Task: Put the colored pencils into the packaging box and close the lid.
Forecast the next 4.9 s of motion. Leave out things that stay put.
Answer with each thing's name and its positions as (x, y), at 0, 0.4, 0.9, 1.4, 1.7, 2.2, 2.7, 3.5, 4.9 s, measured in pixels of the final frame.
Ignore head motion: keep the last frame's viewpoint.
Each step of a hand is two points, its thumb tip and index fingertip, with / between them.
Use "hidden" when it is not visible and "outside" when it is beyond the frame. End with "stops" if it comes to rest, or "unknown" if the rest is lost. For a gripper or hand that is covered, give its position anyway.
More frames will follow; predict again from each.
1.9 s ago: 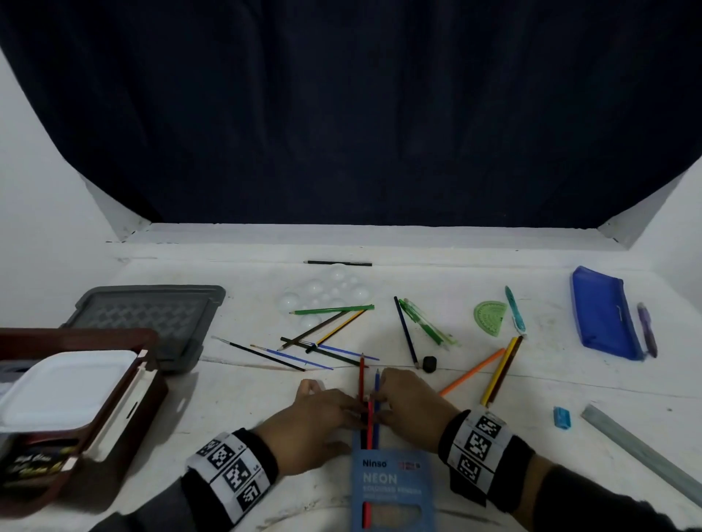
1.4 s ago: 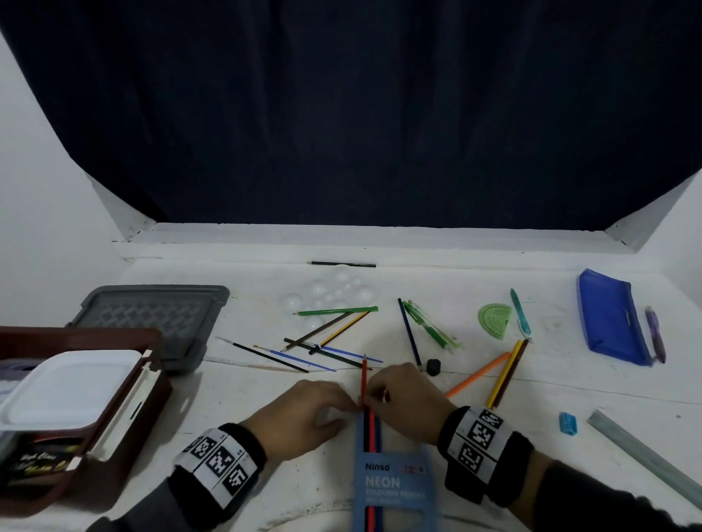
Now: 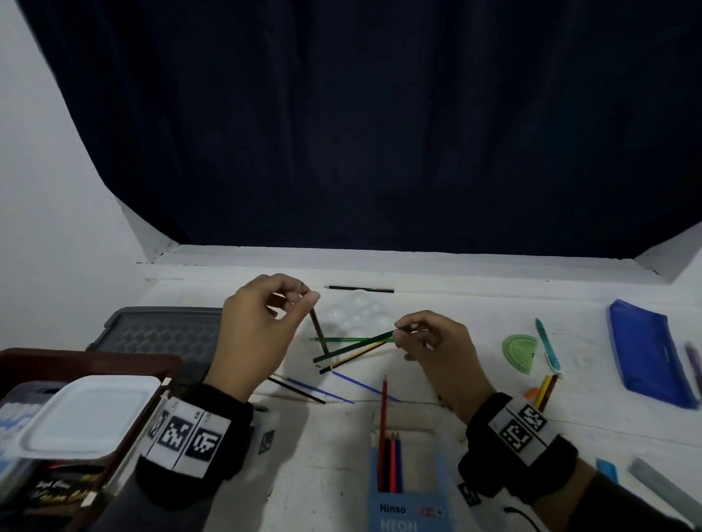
blue colored pencil box: (408, 494) (408, 494) (408, 494) (408, 494) (412, 522) outside (410, 521) stops
red colored pencil: (383, 428) (383, 428) (383, 428) (383, 428) (379, 432) (382, 458) (425, 456) stops
brown colored pencil: (318, 329) (382, 375) (404, 445) (400, 463) hidden hidden hidden hidden hidden
dark green colored pencil: (356, 347) (435, 399) (422, 441) (413, 456) (405, 470) (397, 478) hidden hidden hidden
orange colored pencil: (531, 394) (531, 394) (531, 394) (531, 394) (531, 394) (531, 394) (531, 394) (535, 434) (408, 464)
dark brown colored pencil: (548, 393) (548, 393) (548, 393) (548, 393) (548, 393) (548, 393) (548, 393) (551, 417) (421, 437)
left hand: (315, 294)/(308, 300) (365, 319)/(370, 327) (415, 396)/(402, 397) (386, 454)/(388, 405) (374, 469)/(376, 440) (376, 483)/(382, 459) (418, 450)/(418, 429) (472, 432)/(467, 423) (404, 422)/(401, 408)
right hand: (397, 333)/(399, 331) (458, 335)/(454, 349) (414, 405)/(419, 380) (401, 453)/(402, 419) (390, 468)/(398, 446) (403, 480)/(398, 470) (456, 440)/(449, 435) (536, 431)/(521, 427) (420, 395)/(417, 368)

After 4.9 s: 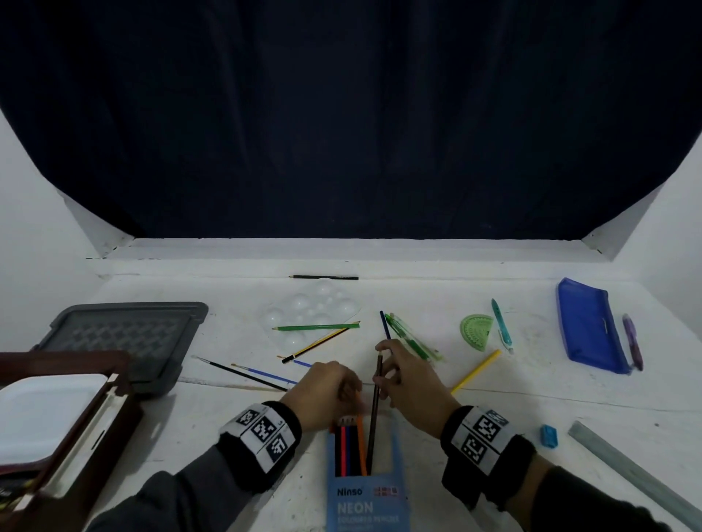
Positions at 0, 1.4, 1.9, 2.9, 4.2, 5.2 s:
blue colored pencil box: (367, 488) (367, 488) (367, 488) (367, 488) (368, 511) (367, 455)
dark brown colored pencil: (374, 415) (370, 451) stops
yellow colored pencil: (475, 372) (466, 380) (433, 373) (389, 404) (383, 447) (388, 455)
light green colored pencil: (317, 327) (317, 327) (324, 327) (354, 393) (374, 452) (377, 457)
dark blue colored pencil: (386, 327) (386, 327) (386, 327) (386, 327) (386, 327) (366, 316)
left hand: (363, 403)/(361, 390) (300, 383)/(304, 366) (293, 324)/(294, 323) (337, 343)/(338, 333) (361, 422)/(370, 418) (322, 291)/(329, 292)
right hand: (378, 376)/(374, 351) (469, 384)/(447, 374) (438, 375)/(435, 377) (389, 372)/(392, 374) (378, 439)/(376, 408) (383, 338)/(382, 343)

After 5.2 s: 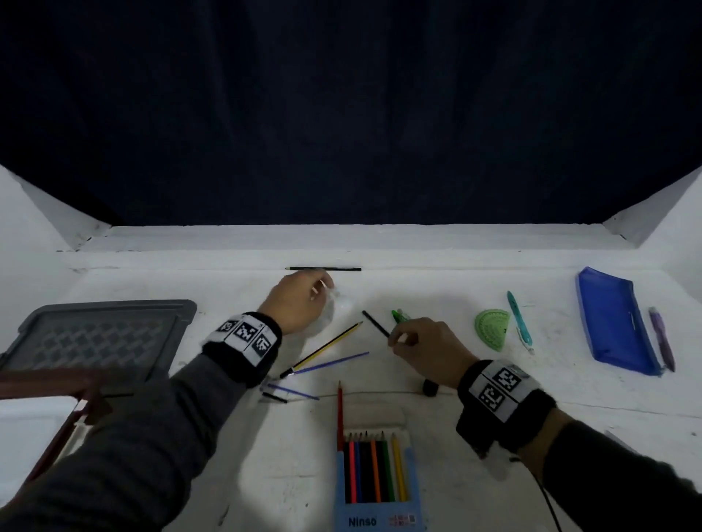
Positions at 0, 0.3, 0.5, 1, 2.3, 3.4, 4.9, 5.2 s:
blue colored pencil box: (378, 488) (378, 488) (378, 488) (378, 488) (374, 505) (372, 525) (373, 393) (373, 372)
red colored pencil: (340, 428) (340, 428) (340, 428) (340, 428) (340, 428) (340, 428) (340, 290) (345, 316)
blue colored pencil: (359, 472) hidden hidden hidden hidden hidden (366, 359) (370, 354)
pink colored pencil: (352, 472) (352, 472) hidden hidden hidden hidden (351, 342) (356, 341)
orange colored pencil: (375, 469) (375, 469) hidden hidden hidden hidden (383, 345) (386, 342)
dark brown colored pencil: (382, 469) hidden hidden hidden hidden hidden (397, 357) (400, 353)
yellow colored pencil: (399, 467) (399, 467) hidden hidden hidden hidden (428, 317) hidden
light green colored pencil: (388, 469) (388, 469) hidden hidden hidden hidden (395, 334) (398, 337)
dark blue colored pencil: (378, 326) (391, 290) (400, 261) (407, 266) (424, 457) (442, 525) hidden hidden
black colored pencil: (325, 269) (325, 266) (325, 267) (329, 276) (380, 433) (398, 442) (422, 347) (428, 346)
left hand: (324, 289)/(332, 289) (334, 275)/(340, 270) (341, 270)/(346, 269) (331, 275)/(346, 272) (378, 467)/(406, 477) (404, 486)/(403, 461) (345, 307)/(343, 275) (350, 328)/(364, 287)
right hand: (394, 341)/(392, 347) (402, 303)/(388, 306) (404, 287)/(398, 292) (404, 289)/(402, 298) (395, 401)/(397, 364) (425, 471)/(418, 454) (429, 335)/(446, 339) (427, 336)/(421, 334)

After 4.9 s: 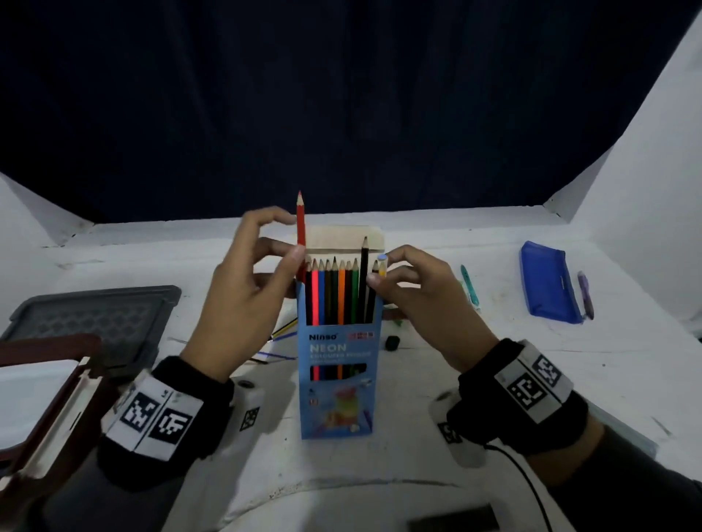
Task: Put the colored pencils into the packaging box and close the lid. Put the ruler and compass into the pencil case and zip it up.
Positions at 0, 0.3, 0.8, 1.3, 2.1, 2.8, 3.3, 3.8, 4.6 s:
blue colored pencil box: (340, 346) (339, 323) (329, 330) (325, 335) (327, 349) (241, 355) outside outside outside
red colored pencil: (302, 247) (307, 270) (290, 295) hidden hidden hidden hidden hidden hidden
pink colored pencil: (315, 294) (319, 292) (303, 300) (305, 308) hidden hidden hidden hidden hidden
orange colored pencil: (341, 294) (344, 290) (329, 297) (330, 303) hidden hidden hidden hidden hidden
left hand: (300, 248)/(299, 225) (307, 269)/(315, 234) (287, 248)/(306, 257) (287, 263)/(306, 278) (302, 325)/(305, 314) (124, 347)/(128, 316) outside outside outside
right hand: (371, 274)/(384, 277) (368, 273)/(364, 274) (345, 281)/(354, 275) (363, 287)/(355, 267) (353, 312)/(338, 295) (290, 355)/(282, 354) outside outside (134, 436)/(109, 428)

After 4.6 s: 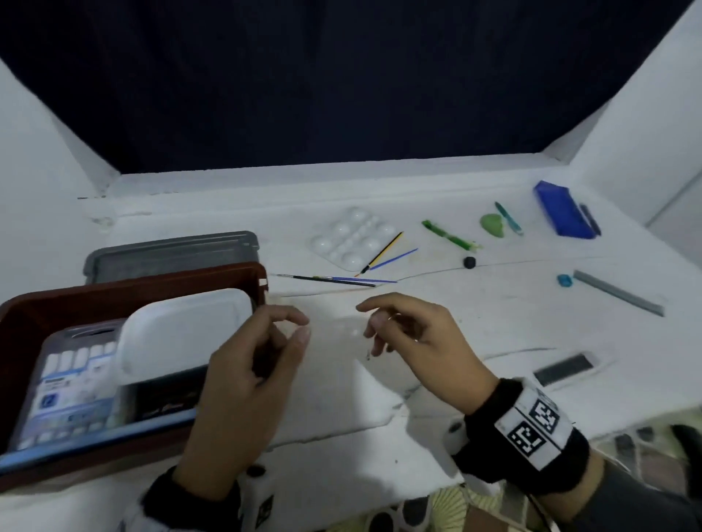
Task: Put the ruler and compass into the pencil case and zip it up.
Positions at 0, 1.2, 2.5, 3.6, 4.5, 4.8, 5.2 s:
blue mesh pencil case: (563, 211) (566, 209) (444, 305) (454, 319) (453, 308) (455, 311) (447, 315)
flat clear case with dark contents: (565, 370) (565, 370) (565, 370) (544, 294) (473, 306) (474, 307) (466, 318)
small blue sharpener: (564, 281) (564, 281) (564, 281) (564, 281) (551, 280) (535, 276) (488, 295)
left hand: (309, 335)/(313, 331) (583, 239)/(585, 222) (425, 309)/(446, 279) (445, 317)/(442, 333) (437, 309)/(440, 289) (438, 312)/(441, 292) (426, 313)/(438, 291)
right hand: (380, 320)/(362, 315) (630, 296)/(632, 281) (489, 293)/(464, 295) (546, 290)/(533, 294) (561, 282)/(553, 276) (533, 278)/(528, 278) (486, 274)/(483, 266)

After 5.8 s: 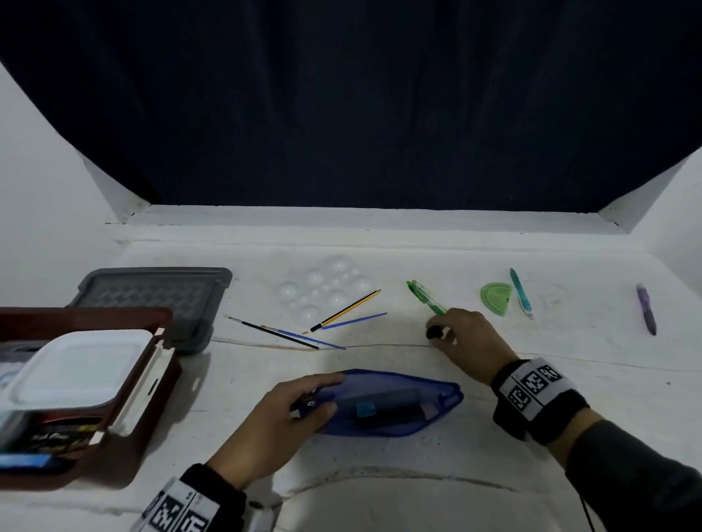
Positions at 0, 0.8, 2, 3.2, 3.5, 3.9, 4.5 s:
blue mesh pencil case: (382, 404) (373, 393) (339, 394) (336, 377) (401, 364) (479, 357) (473, 347)
small blue sharpener: (366, 410) (358, 398) hidden hidden hidden hidden hidden
green pens: (427, 298) (429, 297) (344, 397) (343, 387) (421, 372) (451, 367) (491, 360)
yellow and black striped pencil: (346, 310) (346, 310) (346, 310) (341, 296) (409, 330) (435, 337) (471, 347)
left hand: (332, 405)/(344, 378) (327, 394)/(338, 367) (310, 390)/(328, 371) (288, 379)/(300, 360) (366, 356)/(378, 342) (439, 342)/(455, 330) (427, 334)/(444, 323)
right hand: (435, 337)/(430, 333) (435, 310)/(435, 305) (363, 393)/(343, 398) (366, 294)/(355, 293) (456, 349)/(433, 338) (474, 360)/(452, 358) (509, 294)/(512, 288)

